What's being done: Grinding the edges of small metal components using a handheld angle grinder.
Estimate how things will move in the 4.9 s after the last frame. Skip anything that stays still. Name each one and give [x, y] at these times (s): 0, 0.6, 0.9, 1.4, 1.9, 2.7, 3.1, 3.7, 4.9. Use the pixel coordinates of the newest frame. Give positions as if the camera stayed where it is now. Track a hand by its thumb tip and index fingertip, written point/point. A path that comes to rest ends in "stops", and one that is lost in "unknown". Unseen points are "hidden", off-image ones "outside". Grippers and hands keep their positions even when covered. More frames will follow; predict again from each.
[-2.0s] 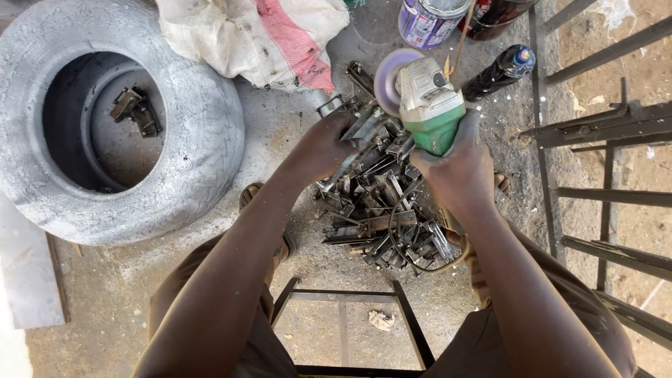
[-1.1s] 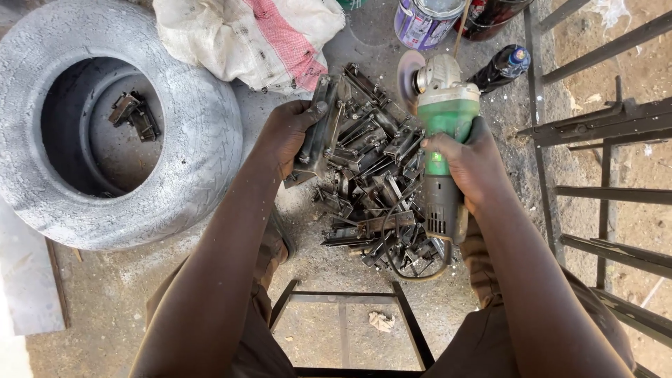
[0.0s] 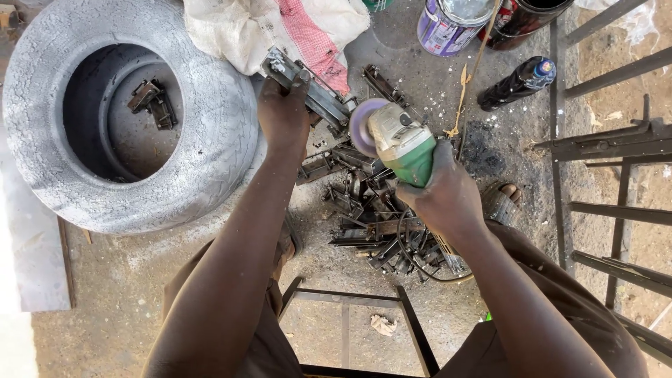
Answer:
metal sliding bolt latch: [308, 90] [309, 91] [307, 88] [315, 102] [313, 104] [310, 102] [313, 105] [320, 106] [303, 97]
left hand: [303, 78]/[295, 92] [304, 74]/[298, 87] [303, 70]/[297, 91] [309, 88]/[307, 94] [305, 94]/[302, 104] [305, 89]/[303, 98] [309, 91]/[306, 96] [314, 95]/[312, 104] [296, 93]/[298, 88]
right hand: [396, 192]/[427, 168] [398, 194]/[424, 165] [398, 192]/[426, 166] [403, 182]/[430, 149] [404, 185]/[431, 149] [403, 187]/[429, 149] [402, 187]/[430, 151] [404, 184]/[432, 147] [393, 191]/[427, 164]

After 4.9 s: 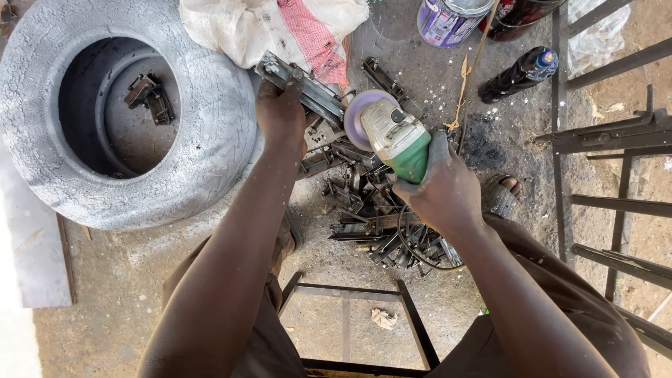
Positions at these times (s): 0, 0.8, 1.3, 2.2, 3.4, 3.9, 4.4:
green angle grinder: [400, 143] [392, 146] [405, 141] [398, 146] [398, 150] [428, 132] [404, 135]
metal sliding bolt latch: [301, 90] [305, 91] [300, 87] [300, 87] [306, 81] [306, 84] [329, 119]
left hand: [295, 87]/[296, 82] [303, 87]/[299, 83] [286, 74]/[288, 78] [288, 78]/[288, 74] [294, 77]/[293, 68] [277, 60]/[303, 55] [317, 75]/[327, 96]
right hand: [393, 185]/[427, 159] [391, 188]/[421, 158] [394, 185]/[429, 155] [388, 187]/[421, 162] [393, 192]/[425, 144] [412, 173]/[438, 138] [394, 183]/[416, 137]

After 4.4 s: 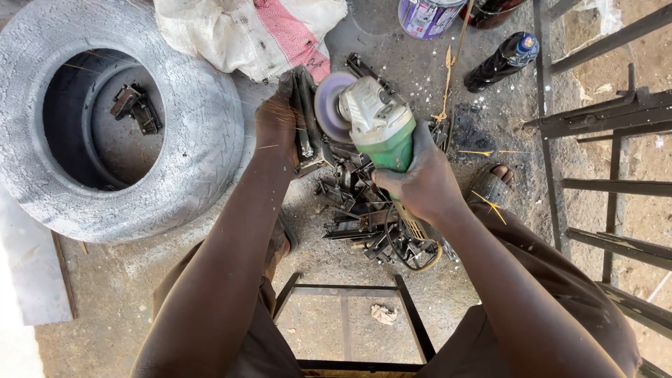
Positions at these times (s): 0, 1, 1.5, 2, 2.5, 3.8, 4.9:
green angle grinder: [382, 130] [377, 131] [379, 134] [377, 137] [372, 136] [384, 168] [384, 171]
metal sliding bolt latch: [309, 119] [305, 121] [305, 122] [301, 123] [295, 120] [274, 71] [282, 76]
left hand: [292, 75]/[305, 96] [285, 83]/[299, 105] [288, 90]/[301, 103] [293, 99]/[302, 110] [264, 94]/[287, 102] [244, 49]/[275, 39] [252, 47]/[279, 44]
right hand: [375, 179]/[395, 131] [374, 181]/[391, 138] [376, 183]/[392, 135] [375, 185]/[392, 140] [370, 183]/[393, 138] [380, 194]/[378, 156] [386, 199]/[380, 156]

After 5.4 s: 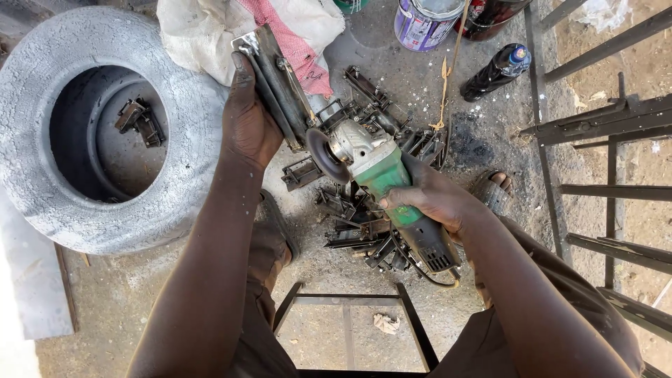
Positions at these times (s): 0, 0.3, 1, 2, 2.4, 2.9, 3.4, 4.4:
green angle grinder: [383, 178] [380, 178] [392, 142] [388, 138] [423, 113] [427, 112] [426, 115] [387, 120]
metal sliding bolt latch: [275, 87] [275, 86] [280, 92] [318, 124] [345, 147] [337, 150] [335, 135] [318, 126]
left hand: [242, 63]/[269, 58] [244, 65]/[272, 54] [242, 68]/[265, 54] [297, 92]/[322, 95] [329, 103]/[345, 122] [330, 110]/[344, 129] [316, 96]/[337, 112] [302, 97]/[321, 87]
right hand: [385, 203]/[378, 162] [381, 205]/[375, 157] [381, 185]/[397, 142] [372, 177]/[393, 138] [402, 149]/[433, 114] [404, 151]/[434, 116] [403, 153]/[434, 121] [377, 173]/[401, 121]

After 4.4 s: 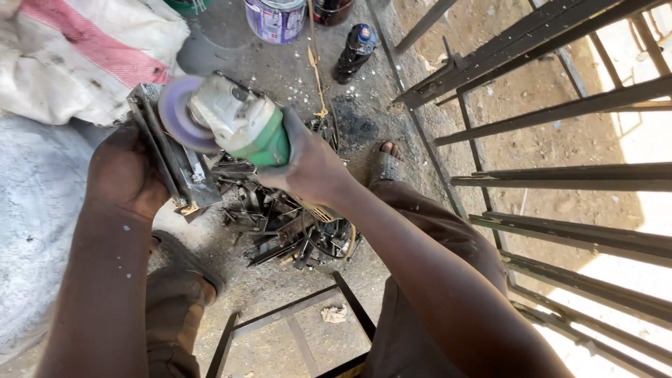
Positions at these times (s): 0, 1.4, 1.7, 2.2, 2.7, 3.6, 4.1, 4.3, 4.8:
green angle grinder: [247, 126] [274, 111] [276, 107] [275, 122] [293, 120] [288, 131] [288, 127] [299, 123] [312, 115]
metal sliding bolt latch: [174, 150] [222, 143] [211, 137] [70, 174] outside stops
metal sliding bolt latch: hidden [229, 225] [229, 225] [229, 225] [225, 225] [219, 224] [228, 217] [187, 158] outside
left hand: [142, 123]/[163, 106] [214, 155]/[210, 133] [198, 151]/[193, 126] outside [229, 225]/[236, 208] [239, 245]/[238, 226] [235, 211]/[235, 212] [194, 160]/[205, 150] outside/[26, 113]
right hand: [254, 183]/[264, 123] [277, 157]/[298, 116] [275, 151]/[298, 118] [263, 159]/[280, 118] [274, 149]/[291, 115] [275, 158]/[284, 125] [262, 154]/[285, 129] [269, 149]/[296, 126] [281, 141]/[307, 116]

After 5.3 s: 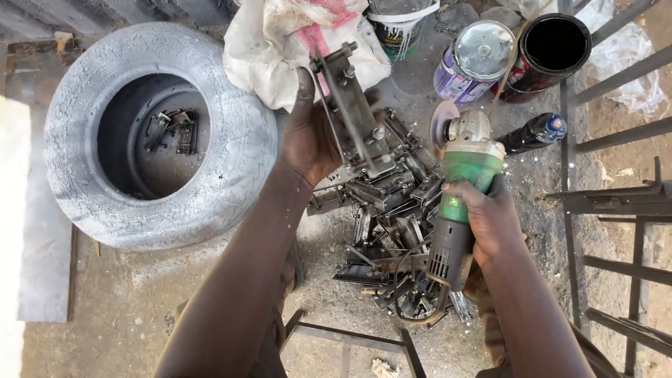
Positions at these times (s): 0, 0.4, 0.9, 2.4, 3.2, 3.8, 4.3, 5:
green angle grinder: [468, 176] [471, 178] [458, 187] [431, 188] [430, 193] [438, 182] [414, 185] [415, 186]
metal sliding bolt latch: [352, 110] [361, 129] [364, 135] [361, 160] [365, 162] [362, 158] [349, 162] [351, 164]
left hand: [298, 81]/[359, 82] [352, 98]/[360, 110] [354, 101]/[367, 115] [357, 120]/[370, 129] [356, 124]/[372, 132] [349, 128]/[363, 134] [346, 129]/[359, 135] [345, 132]/[355, 138]
right hand: [444, 188]/[463, 172] [437, 186]/[464, 178] [425, 204]/[448, 182] [406, 210]/[425, 177] [407, 219]/[422, 189] [412, 200]/[429, 174] [401, 230]/[423, 184] [406, 227]/[424, 185]

